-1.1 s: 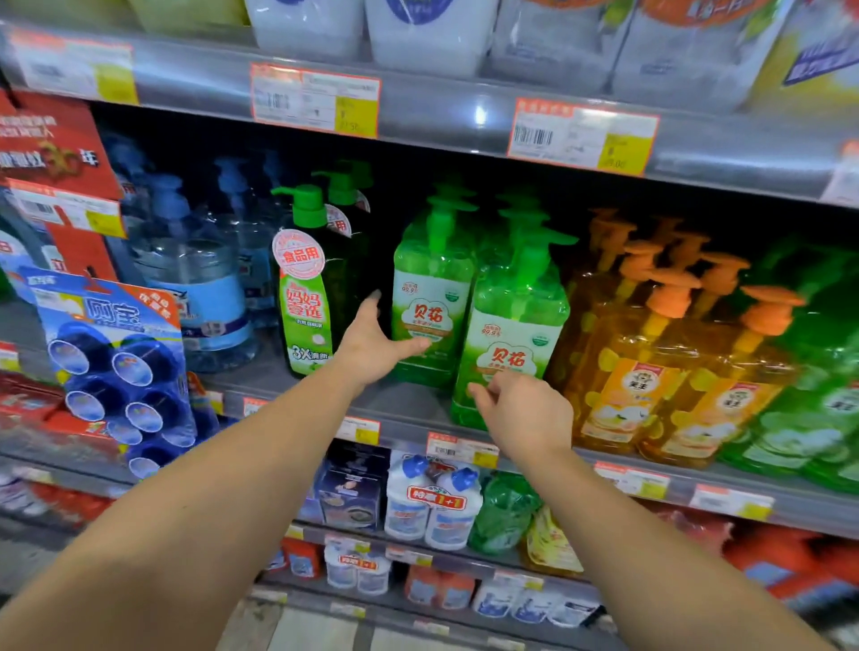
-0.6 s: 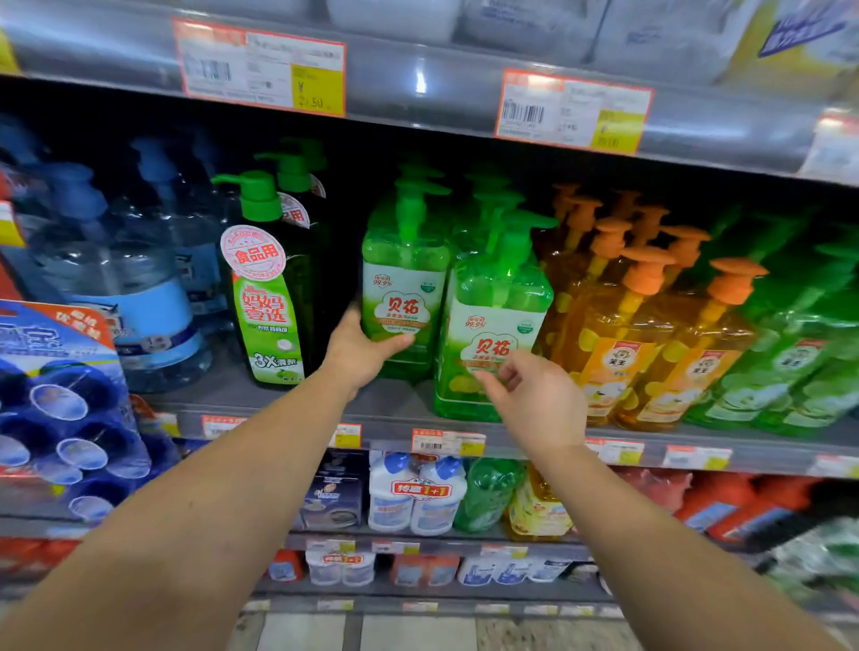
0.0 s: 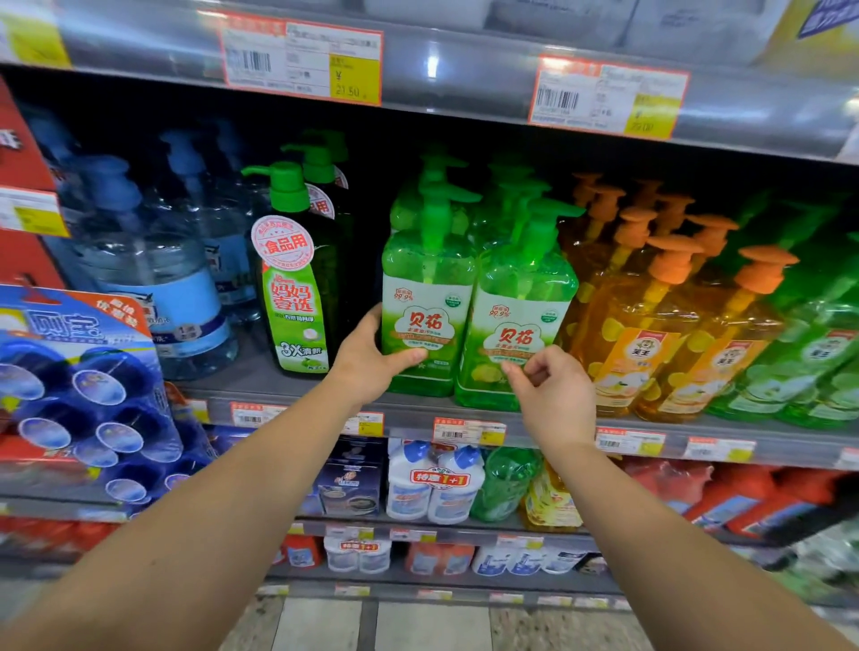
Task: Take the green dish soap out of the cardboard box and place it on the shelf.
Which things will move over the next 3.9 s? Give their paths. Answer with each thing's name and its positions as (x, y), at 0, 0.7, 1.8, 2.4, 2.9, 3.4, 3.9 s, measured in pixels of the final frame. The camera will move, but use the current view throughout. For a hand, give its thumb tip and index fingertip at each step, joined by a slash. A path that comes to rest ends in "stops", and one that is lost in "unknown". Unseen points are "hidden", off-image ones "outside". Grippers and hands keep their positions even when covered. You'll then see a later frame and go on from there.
green dish soap pump bottle: (423, 228) (423, 228) (416, 233) (420, 242) stops
left hand: (422, 353)/(395, 308) (430, 307)/(367, 246) (427, 223)/(400, 184) (425, 233)/(406, 195) (416, 242)/(406, 204) (424, 215)/(396, 218) (425, 355)/(410, 294)
right hand: (505, 362)/(528, 378) (504, 350)/(559, 331) (449, 303)/(467, 248) (448, 301)/(465, 246) (442, 302)/(464, 247) (431, 299)/(466, 250) (503, 345)/(571, 317)

